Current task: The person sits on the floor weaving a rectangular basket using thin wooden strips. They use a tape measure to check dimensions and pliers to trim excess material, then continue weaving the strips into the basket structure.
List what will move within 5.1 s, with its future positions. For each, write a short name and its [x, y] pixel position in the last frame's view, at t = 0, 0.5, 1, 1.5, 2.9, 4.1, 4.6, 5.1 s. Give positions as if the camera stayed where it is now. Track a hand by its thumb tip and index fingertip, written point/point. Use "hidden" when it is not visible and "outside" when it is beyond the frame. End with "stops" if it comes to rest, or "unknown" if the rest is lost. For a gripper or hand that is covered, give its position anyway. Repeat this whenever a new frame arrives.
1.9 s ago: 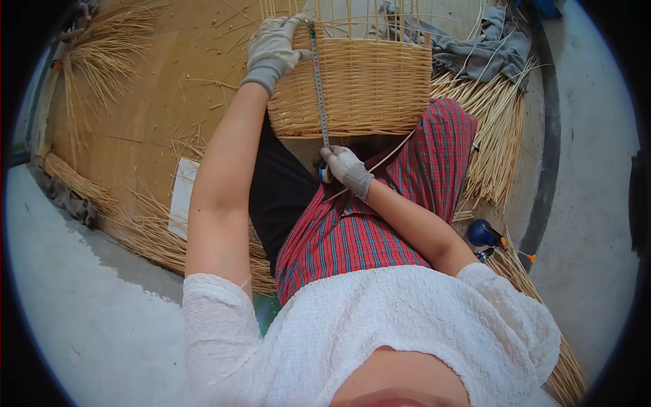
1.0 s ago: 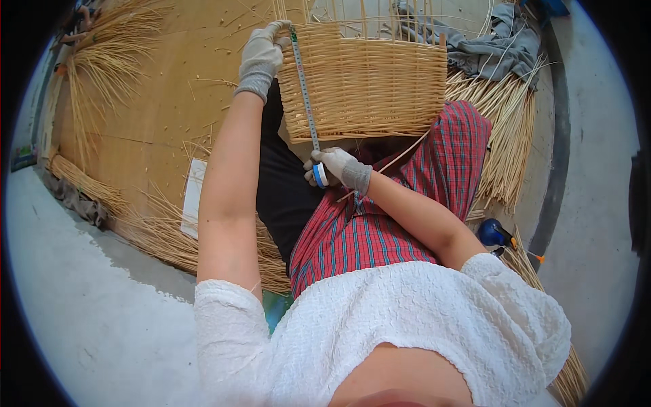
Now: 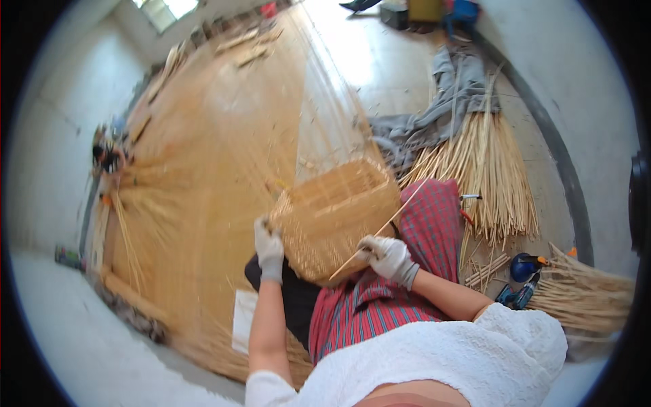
woven wicker basket: [334, 219] [334, 223] [334, 223] [334, 223] [347, 219] [345, 228] [340, 220] [338, 219]
red-handled cutting pliers: [465, 214] [465, 214] [465, 214] [454, 211] [297, 235] [279, 214] [299, 234] [289, 224]
left hand: [276, 231]/[264, 219] [330, 261]/[331, 250] [251, 356]/[242, 357] [248, 272]/[241, 270] [297, 236]/[282, 226] [298, 235]/[282, 231] [290, 242]/[279, 233] [288, 242]/[276, 229]
right hand: [358, 256]/[362, 251] [381, 307]/[371, 292] [466, 209]/[471, 205] [469, 205]/[469, 201] [318, 244]/[299, 221] [294, 200]/[288, 197] [299, 237]/[293, 232] [291, 238]/[289, 229]

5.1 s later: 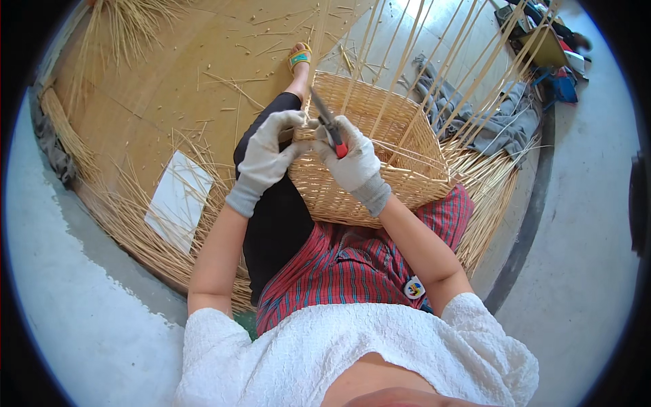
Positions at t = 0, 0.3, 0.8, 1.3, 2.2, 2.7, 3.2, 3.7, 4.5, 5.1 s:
woven wicker basket: [368, 151] [370, 154] [371, 155] [383, 158] [369, 149] [425, 89] [379, 140] [390, 157] [405, 162] [395, 152]
blue and white tape measure: [414, 288] [414, 288] [414, 288] [414, 288] [476, 215] [497, 182] [439, 166] [453, 193] [430, 205] [411, 215]
red-handled cutting pliers: [330, 127] [317, 132] [378, 219] [442, 223] hidden hidden hidden hidden hidden hidden
left hand: [308, 145]/[303, 119] [296, 149]/[297, 132] [295, 139]/[293, 122] [422, 202]/[432, 187] [441, 159]/[436, 135] [278, 0]/outside [313, 130]/[301, 99] [311, 168]/[299, 134] [408, 201]/[405, 200] [351, 177]/[346, 164]
right hand: [318, 145]/[323, 132] [311, 146]/[319, 134] [375, 223]/[378, 209] [434, 224]/[450, 219] [396, 297]/[412, 282] [511, 169]/[496, 163] [429, 160]/[432, 141] [446, 187]/[458, 166] [406, 227]/[415, 183] [413, 191]/[403, 198]

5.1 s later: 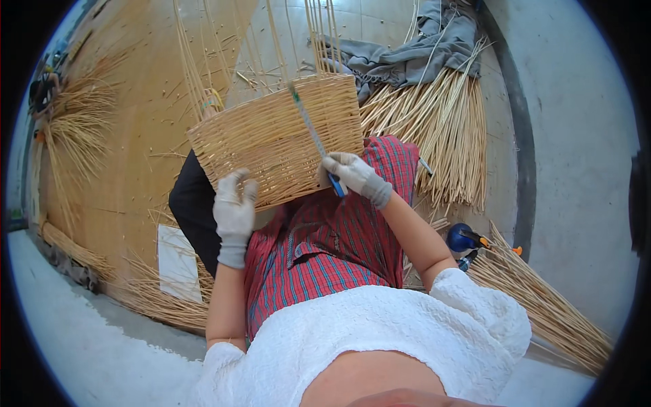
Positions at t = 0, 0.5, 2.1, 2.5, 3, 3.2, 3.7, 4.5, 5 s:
woven wicker basket: [277, 140] [274, 124] [274, 128] [275, 128] [276, 144] [275, 151] [263, 146] [278, 158] [278, 158]
blue and white tape measure: [338, 185] [332, 192] [313, 205] [313, 210] [345, 240] [370, 263] stops
long thin weaving strip: hidden hidden hidden hidden hidden hidden hidden [345, 182] [269, 184]
left hand: [251, 184]/[244, 175] [255, 186]/[250, 158] [257, 189]/[254, 161] [256, 193]/[255, 166] [269, 221]/[262, 193] [268, 219]/[258, 194] [261, 218]/[247, 195] [311, 214]/[305, 189] [160, 231]/[170, 219]
right hand: [323, 163]/[321, 174] [325, 168]/[320, 177] [306, 185]/[302, 195] [306, 189]/[303, 197] [331, 272]/[340, 264] [402, 219]/[399, 211] [413, 232]/[417, 227] [389, 149]/[386, 149] [402, 131]/[392, 133]

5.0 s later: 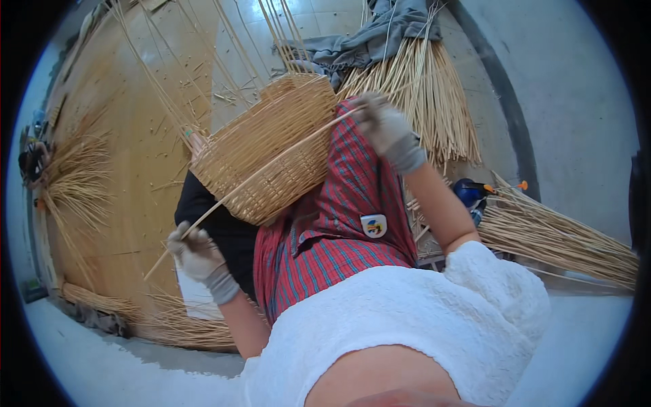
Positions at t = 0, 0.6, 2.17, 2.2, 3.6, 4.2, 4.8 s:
long thin weaving strip: [262, 170] [162, 232] [175, 193] [179, 190] [204, 156] [193, 172] [179, 193]
left hand: [170, 238]/[179, 226] [157, 235]/[155, 230] [143, 226]/[153, 223] [162, 213]/[171, 209] [282, 121]/[278, 102] [288, 106]/[288, 101] [293, 122]/[285, 108]
right hand: [373, 98]/[364, 102] [212, 102]/[208, 100] [257, 115]/[257, 110] [258, 112]/[257, 107] [316, 89]/[317, 86] [300, 94]/[301, 89] [305, 104]/[301, 97]

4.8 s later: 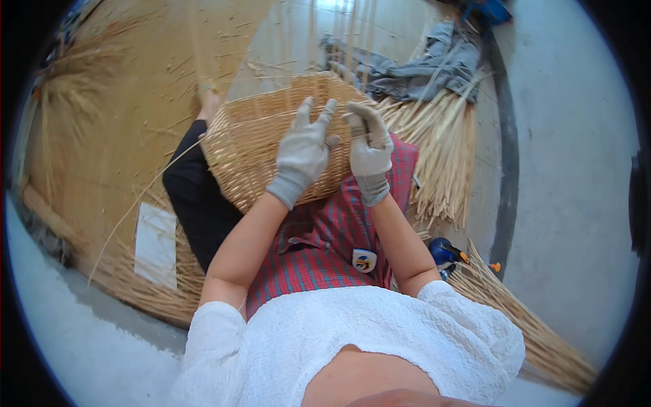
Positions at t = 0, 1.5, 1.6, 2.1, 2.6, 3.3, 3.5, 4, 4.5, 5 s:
woven wicker basket: [280, 140] [288, 155] [288, 155] [293, 152] [286, 150] [290, 151] [281, 155] [277, 151] [274, 150] [269, 151]
long thin weaving strip: [178, 158] [161, 144] [174, 156] [297, 42] [354, 45] [268, 46] [213, 107] [203, 97] [192, 72] [151, 114]
left hand: [324, 130]/[322, 112] [271, 112]/[265, 96] [290, 109]/[285, 95] [312, 36]/[309, 30] [345, 39]/outside [277, 38]/[257, 7] [209, 92]/[197, 76] [212, 71]/[209, 67] [239, 76]/[230, 78] [161, 98]/[158, 94]
right hand: [347, 120]/[347, 111] [300, 122]/[300, 121] [316, 114]/[312, 114] [348, 113]/[350, 115] [350, 117]/[356, 121] [307, 150]/[300, 111] [278, 144]/[272, 105] [258, 147]/[249, 105] [261, 146]/[255, 101] [260, 141]/[248, 106]

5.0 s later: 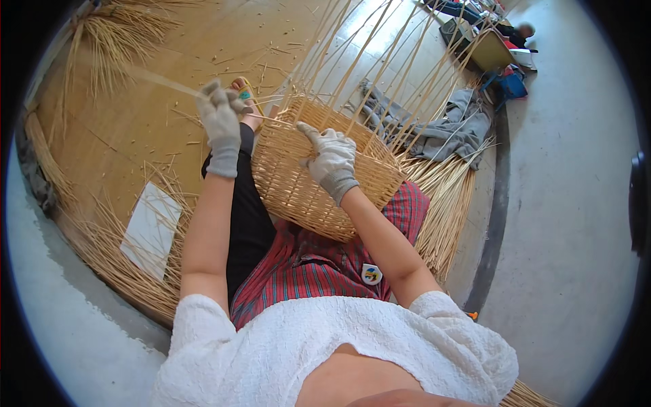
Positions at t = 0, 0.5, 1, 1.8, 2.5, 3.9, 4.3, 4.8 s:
woven wicker basket: [323, 171] [333, 167] [306, 151] [344, 161] [348, 158] [331, 165] [319, 165] [312, 152]
long thin weaving strip: [209, 98] [189, 115] [321, 183] [330, 192] [324, 241] [287, 108] [263, 82] [324, 94]
left hand: [223, 86]/[220, 81] [266, 154]/[254, 136] [348, 208]/[353, 184] [357, 186]/[366, 156] [379, 177]/[385, 158] [330, 127]/[325, 114] [318, 127]/[314, 126] [332, 130]/[331, 118]
right hand: [304, 160]/[303, 125] [259, 120]/[266, 122] [365, 133]/[357, 142] [374, 154]/[377, 146] [378, 170]/[378, 160] [367, 153]/[381, 148] [326, 154]/[326, 142] [331, 132]/[332, 131]

